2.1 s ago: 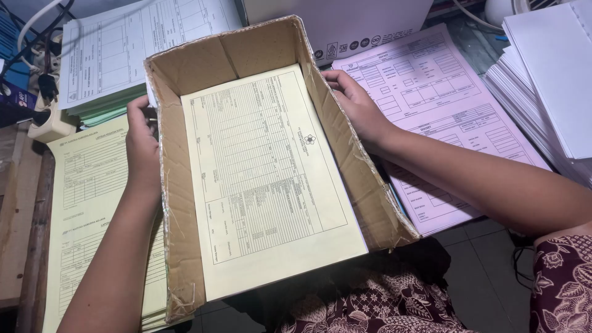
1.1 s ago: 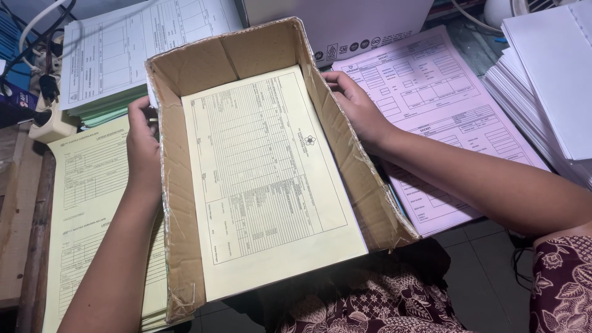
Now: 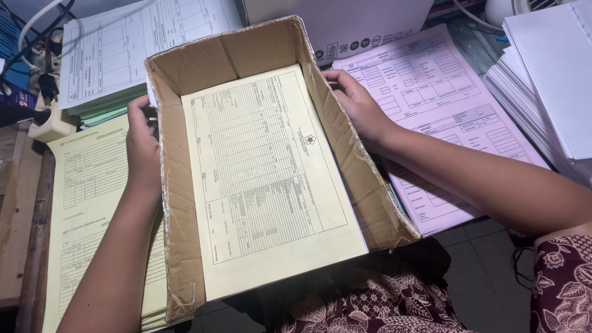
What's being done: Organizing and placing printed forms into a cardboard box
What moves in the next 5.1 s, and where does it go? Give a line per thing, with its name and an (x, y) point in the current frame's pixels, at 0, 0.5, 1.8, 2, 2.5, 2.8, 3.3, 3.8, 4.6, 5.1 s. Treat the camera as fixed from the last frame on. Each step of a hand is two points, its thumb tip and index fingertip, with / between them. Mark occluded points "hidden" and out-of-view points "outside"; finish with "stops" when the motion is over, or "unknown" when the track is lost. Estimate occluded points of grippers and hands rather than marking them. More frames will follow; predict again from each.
left hand: (185, 124)/(157, 100) (185, 123)/(158, 101) (159, 125)/(165, 104) (154, 122)/(164, 104) stops
right hand: (327, 95)/(312, 77) (326, 94)/(313, 76) (340, 87)/(320, 67) (335, 90)/(320, 70) (336, 89)/(319, 73) stops

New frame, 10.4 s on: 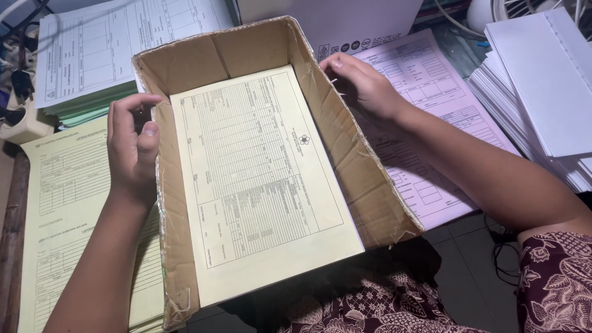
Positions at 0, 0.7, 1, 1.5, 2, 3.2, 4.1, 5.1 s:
pink two-section docket form: (421, 125) (421, 125) (424, 124) (440, 124) (443, 120) (440, 121) (360, 142) (255, 167)
left hand: (151, 125)/(157, 103) (151, 127)/(158, 104) (153, 128)/(159, 103) (155, 129)/(157, 104) (154, 127)/(158, 103) (154, 129)/(157, 105) (173, 140)/(161, 113) (199, 178)/(191, 180)
right hand: (334, 62)/(318, 76) (351, 103)/(377, 112) (359, 108)/(371, 115) (350, 98)/(377, 113) (365, 93)/(383, 103) (339, 98)/(394, 98) (281, 92)/(295, 89) (327, 253)/(272, 195)

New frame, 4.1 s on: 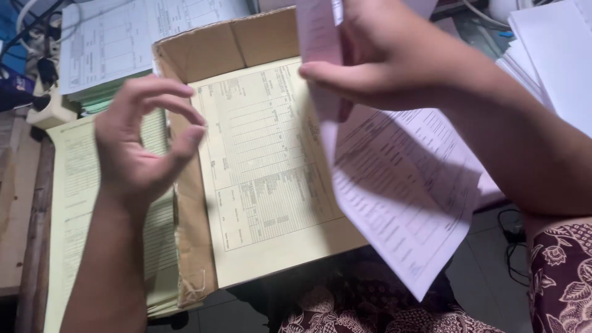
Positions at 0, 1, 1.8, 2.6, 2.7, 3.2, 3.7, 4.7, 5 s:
open cardboard box: (276, 162) (276, 162) (276, 162) (260, 145) (243, 145) (262, 155) stops
pink two-section docket form: (388, 125) (278, 155) (273, 163) (256, 160) stops
yellow two-section report form: (102, 205) (102, 205) (102, 205) (102, 205) (102, 205) (102, 205) (101, 213) (169, 116) (260, 132)
left hand: (199, 123)/(188, 96) (219, 164)/(210, 166) (271, 290)/(254, 199) (176, 201)/(161, 149) (153, 257)/(169, 194) (152, 307)/(140, 271) (88, 306)/(91, 288) (129, 261)/(107, 264) (179, 233)/(194, 259)
right hand: (305, 77)/(319, 75) (342, 241)/(288, 183) (382, 281)/(266, 176) (313, 167)/(276, 88) (291, 187)/(230, 113) (193, 283)/(152, 252) (160, 200)/(137, 195) (194, 62)/(182, 66) (315, 114)/(307, 111)

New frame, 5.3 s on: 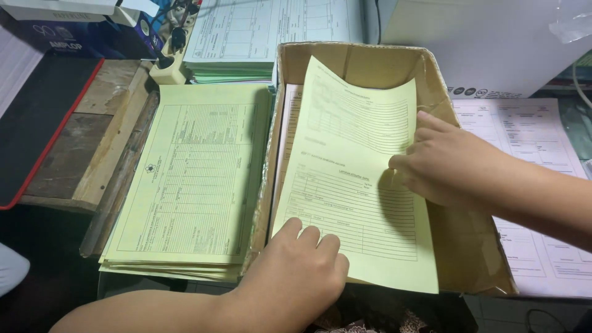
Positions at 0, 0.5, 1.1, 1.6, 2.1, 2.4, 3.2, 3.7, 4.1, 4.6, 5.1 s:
pink four-panel form: (527, 185) (527, 185) (527, 185) (527, 185) (527, 185) (527, 185) (527, 185) (538, 187) (541, 183) (541, 186) (534, 187)
left hand: (316, 263)/(316, 276) (314, 267)/(312, 279) (304, 116)/(283, 57) (310, 140)/(275, 91) (307, 290)/(339, 207) (305, 271)/(342, 208) (428, 276)/(491, 189) (378, 185)/(430, 140) (364, 187)/(419, 156) (363, 187)/(412, 162) (358, 187)/(401, 166)
right hand: (396, 173)/(408, 176) (412, 317)/(368, 207) (443, 88)/(492, 100) (416, 155)/(452, 174) (434, 305)/(456, 184) (435, 297)/(462, 199) (471, 221)/(493, 218) (493, 202)/(530, 226) (514, 185)/(538, 218) (504, 190)/(559, 214) (530, 172)/(550, 196)

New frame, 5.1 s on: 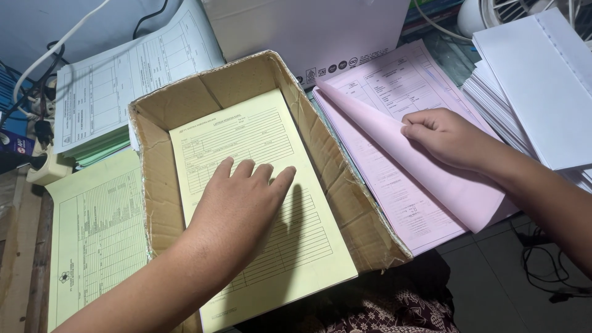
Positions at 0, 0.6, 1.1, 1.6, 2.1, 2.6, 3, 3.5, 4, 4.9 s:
open cardboard box: (253, 189) (253, 189) (253, 189) (253, 189) (253, 189) (253, 189) (254, 187) (259, 187) (259, 187) (271, 185)
pink four-panel form: (416, 137) (419, 138) (400, 150) (288, 172) (249, 191) (249, 200) (252, 191) (251, 193) stops
yellow form with flower logo: (102, 247) (102, 247) (102, 247) (102, 247) (102, 247) (102, 247) (102, 247) (102, 247) (102, 247) (117, 264)
left hand: (254, 212)/(283, 175) (268, 204)/(284, 173) (347, 202)/(321, 114) (208, 184)/(155, 101) (186, 212)/(186, 204) (261, 313)/(234, 235) (261, 322)/(249, 258) (270, 317)/(256, 261) outside outside
right hand: (402, 127)/(425, 144) (393, 127)/(409, 151) (401, 155)/(377, 139) (292, 205)/(274, 180) (296, 214)/(270, 186) (307, 196)/(289, 197) (320, 137)/(285, 92) (316, 133)/(287, 82) (297, 142)/(277, 89) (309, 138)/(285, 88)

